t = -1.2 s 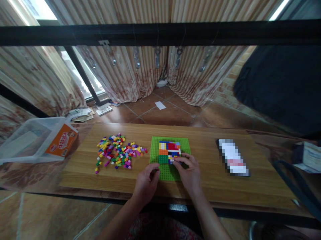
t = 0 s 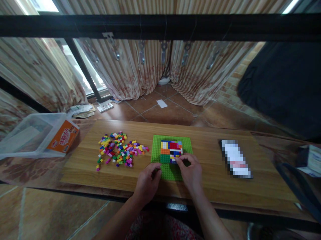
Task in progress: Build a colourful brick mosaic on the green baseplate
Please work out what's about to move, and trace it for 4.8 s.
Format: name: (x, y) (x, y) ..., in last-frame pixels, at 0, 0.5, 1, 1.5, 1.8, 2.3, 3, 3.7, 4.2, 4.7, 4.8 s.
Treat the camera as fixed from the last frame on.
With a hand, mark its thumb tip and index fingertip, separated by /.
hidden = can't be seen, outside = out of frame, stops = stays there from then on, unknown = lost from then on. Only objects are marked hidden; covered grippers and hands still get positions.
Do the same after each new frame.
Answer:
pile of colourful bricks: (120, 150) (120, 150) (120, 150) (120, 150) (120, 150) (120, 150) (120, 150) (120, 150) (120, 150) (127, 149) (126, 150)
small pink brick: hidden hidden hidden (134, 170) (172, 167) (177, 158) (177, 158) (178, 157) hidden hidden hidden
left hand: (161, 172)/(162, 168) (146, 175)/(150, 172) (120, 176)/(122, 171) (120, 176)/(123, 170) (122, 176)/(124, 170) (139, 172)/(142, 169) (140, 172)/(142, 168) (140, 172)/(143, 168) (131, 174)/(134, 169) (105, 143)/(101, 138) (107, 140)/(106, 134)
right hand: (177, 157)/(179, 160) (189, 159)/(188, 158) (134, 173)/(134, 169) (135, 172)/(134, 174) (173, 171)/(172, 167) (180, 161)/(178, 159) (179, 161)/(178, 159) (177, 157)/(182, 155) (185, 158)/(187, 155) (139, 172)/(142, 160) (133, 160)/(138, 148)

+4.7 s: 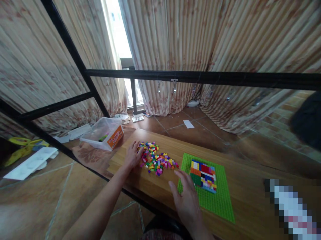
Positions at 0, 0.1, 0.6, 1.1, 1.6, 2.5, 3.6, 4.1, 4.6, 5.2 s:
pile of colourful bricks: (156, 159) (156, 159) (154, 163) (156, 166) (155, 161) (161, 164) stops
small pale brick: hidden hidden hidden hidden hidden hidden (180, 184) (213, 184) stops
left hand: (142, 148)/(140, 143) (144, 145)/(143, 140) (157, 150)/(159, 147) (164, 150)/(164, 149) (155, 145)/(154, 143) (147, 164)/(147, 157) (149, 160)/(148, 156) stops
right hand: (172, 182)/(174, 171) (166, 169)/(171, 160) (158, 155)/(161, 147) (160, 158)/(161, 153) (161, 163)/(164, 155) (164, 186)/(162, 179) (181, 188)/(176, 186) (217, 187)/(213, 185) (214, 184)/(211, 183) (216, 187)/(212, 184)

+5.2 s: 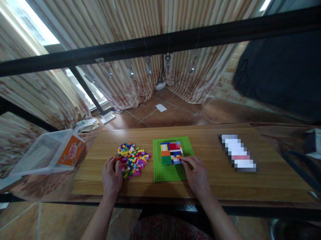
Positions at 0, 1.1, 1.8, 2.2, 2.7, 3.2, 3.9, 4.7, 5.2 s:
small red brick: hidden hidden hidden hidden hidden hidden (161, 170) (181, 157) (185, 158)
right hand: (183, 161)/(180, 159) (182, 157)/(182, 158) (181, 157)/(181, 159) (184, 160)/(183, 158) (152, 161)/(146, 159) (152, 161)/(146, 161) (164, 173)/(160, 172) (184, 161)/(180, 159) (187, 160)/(186, 158)

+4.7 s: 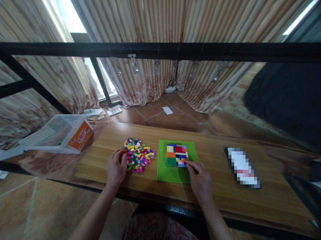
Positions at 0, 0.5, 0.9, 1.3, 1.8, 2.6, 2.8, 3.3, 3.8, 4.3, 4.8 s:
right hand: (188, 165)/(185, 163) (192, 165)/(190, 163) (189, 162)/(189, 161) (188, 162)/(189, 161) (188, 161)/(188, 160) (187, 161)/(187, 161) (188, 161)/(187, 160) (187, 160)/(187, 161) (179, 161)/(177, 159) (154, 159)/(151, 160) (154, 160)/(148, 158)

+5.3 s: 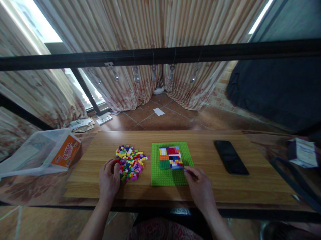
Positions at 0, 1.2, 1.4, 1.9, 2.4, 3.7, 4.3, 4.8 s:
small purple brick: (185, 170) (185, 161) (182, 161) (180, 162) (180, 163) hidden hidden hidden
small magenta brick: hidden hidden hidden hidden (135, 179) (134, 180) (163, 185) (178, 169)
right hand: (186, 171)/(183, 169) (186, 162)/(184, 162) (183, 162)/(183, 160) (181, 162)/(182, 161) (180, 162)/(181, 163) (134, 181)/(133, 184) (165, 189)/(164, 185) (181, 172)/(178, 171)

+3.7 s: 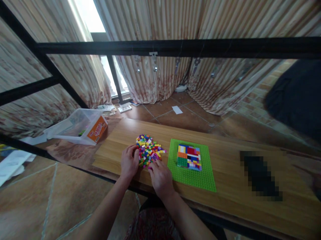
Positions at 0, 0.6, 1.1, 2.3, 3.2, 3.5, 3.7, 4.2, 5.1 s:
small magenta brick: (150, 168) (179, 180) (197, 169) (191, 163) (191, 166) stops
right hand: (150, 168)/(149, 171) (182, 184)/(180, 180) (201, 173)/(196, 171) (193, 164)/(194, 163) (195, 174)/(192, 172) (166, 172)/(162, 171) (162, 166)/(157, 166) (154, 160)/(152, 157) (152, 164)/(148, 163)

